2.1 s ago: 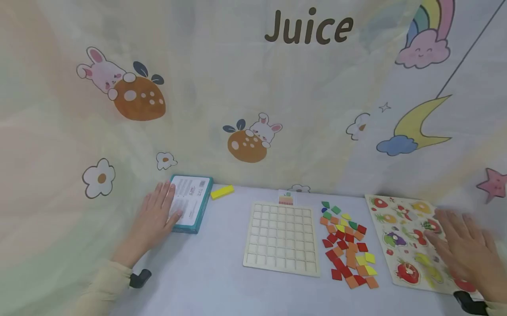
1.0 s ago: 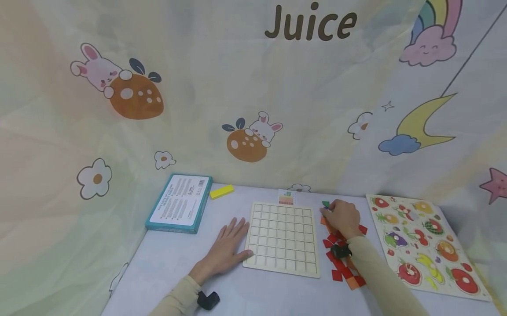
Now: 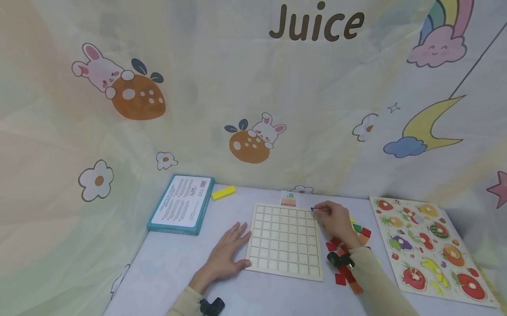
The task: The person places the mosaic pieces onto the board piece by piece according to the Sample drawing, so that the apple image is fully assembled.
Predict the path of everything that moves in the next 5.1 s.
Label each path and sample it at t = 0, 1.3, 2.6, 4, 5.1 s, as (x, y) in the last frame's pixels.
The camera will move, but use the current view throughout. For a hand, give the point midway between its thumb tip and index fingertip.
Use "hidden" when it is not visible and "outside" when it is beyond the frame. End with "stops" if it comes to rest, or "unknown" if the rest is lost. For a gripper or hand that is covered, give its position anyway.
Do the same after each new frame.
blue mosaic piece: (312, 209) (274, 219) stops
green mosaic piece: (329, 206) (329, 206) (331, 203) (321, 201) (285, 212)
right hand: (318, 210) (277, 221) (330, 204) (323, 202) (288, 213)

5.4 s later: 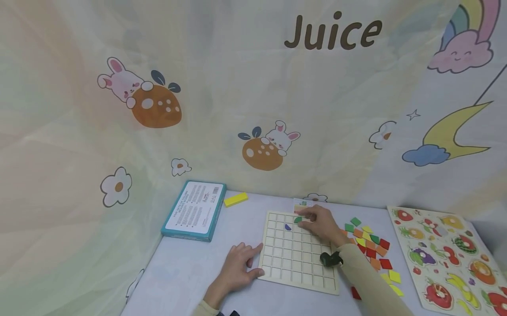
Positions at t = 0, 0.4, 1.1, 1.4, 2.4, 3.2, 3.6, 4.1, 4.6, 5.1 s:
green mosaic piece: (356, 222) (356, 222) (356, 222) (356, 222) (359, 221) (335, 210) (315, 216) (307, 221) stops
right hand: (301, 220) (302, 221) (335, 213) (356, 222) (362, 222) (336, 212) (316, 218) (310, 222) (312, 221) (323, 215)

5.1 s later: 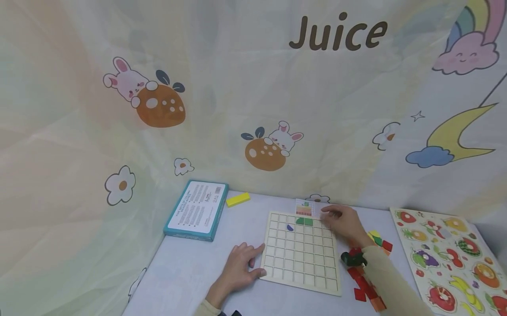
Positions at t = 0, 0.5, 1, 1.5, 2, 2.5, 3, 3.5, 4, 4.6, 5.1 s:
green mosaic piece: (378, 241) (378, 241) (378, 240) (378, 238) (378, 225) (368, 217) (338, 215) (313, 226) (308, 228) stops
right hand: (325, 216) (380, 233) (382, 241) (381, 242) (382, 230) (371, 218) (343, 216) (318, 224) (313, 227) stops

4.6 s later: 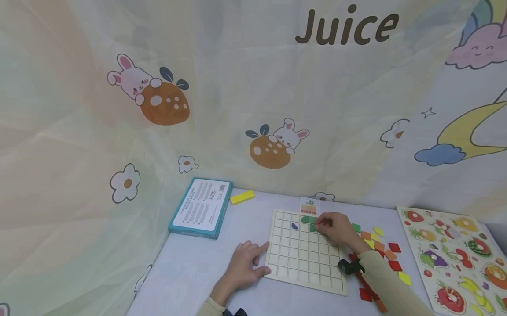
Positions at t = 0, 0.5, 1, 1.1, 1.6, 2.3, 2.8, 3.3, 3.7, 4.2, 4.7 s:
green mosaic piece: (356, 228) (356, 228) (357, 227) (357, 227) (358, 226) (341, 217) (321, 218) (311, 218) (307, 220) (305, 225) (305, 226)
right hand: (318, 228) (317, 227) (335, 218) (343, 219) (357, 228) (341, 218) (323, 219) (315, 219) (311, 222) (307, 227) (308, 228)

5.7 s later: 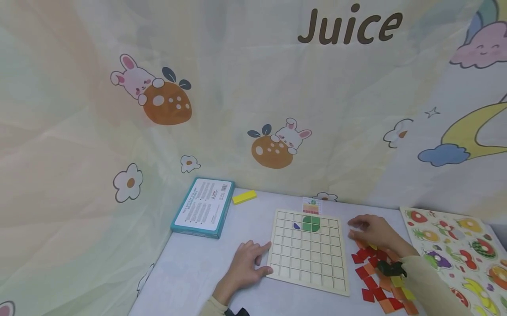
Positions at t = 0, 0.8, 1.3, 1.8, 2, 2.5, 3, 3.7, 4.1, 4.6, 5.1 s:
yellow rounded mosaic piece: hidden hidden hidden (385, 237) (385, 235) (358, 223) (310, 225) (280, 229) stops
right hand: (352, 231) (376, 229) (381, 227) (387, 241) (385, 238) (358, 227) (312, 228) (282, 232) (282, 231) (282, 232) (331, 225)

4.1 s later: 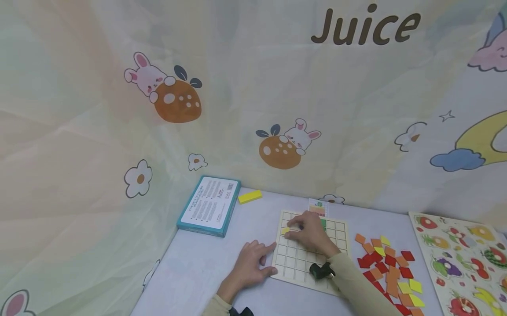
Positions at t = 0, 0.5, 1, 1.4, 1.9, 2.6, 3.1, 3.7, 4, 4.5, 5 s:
yellow square mosaic piece: (416, 286) (416, 286) (416, 286) (416, 286) (416, 286) (415, 285) (395, 256) (336, 237) (311, 234) (294, 232) (293, 233)
right hand: (288, 232) (288, 233) (338, 227) (388, 243) (409, 266) (419, 290) (398, 256) (339, 239) (313, 238) (297, 236) (297, 235)

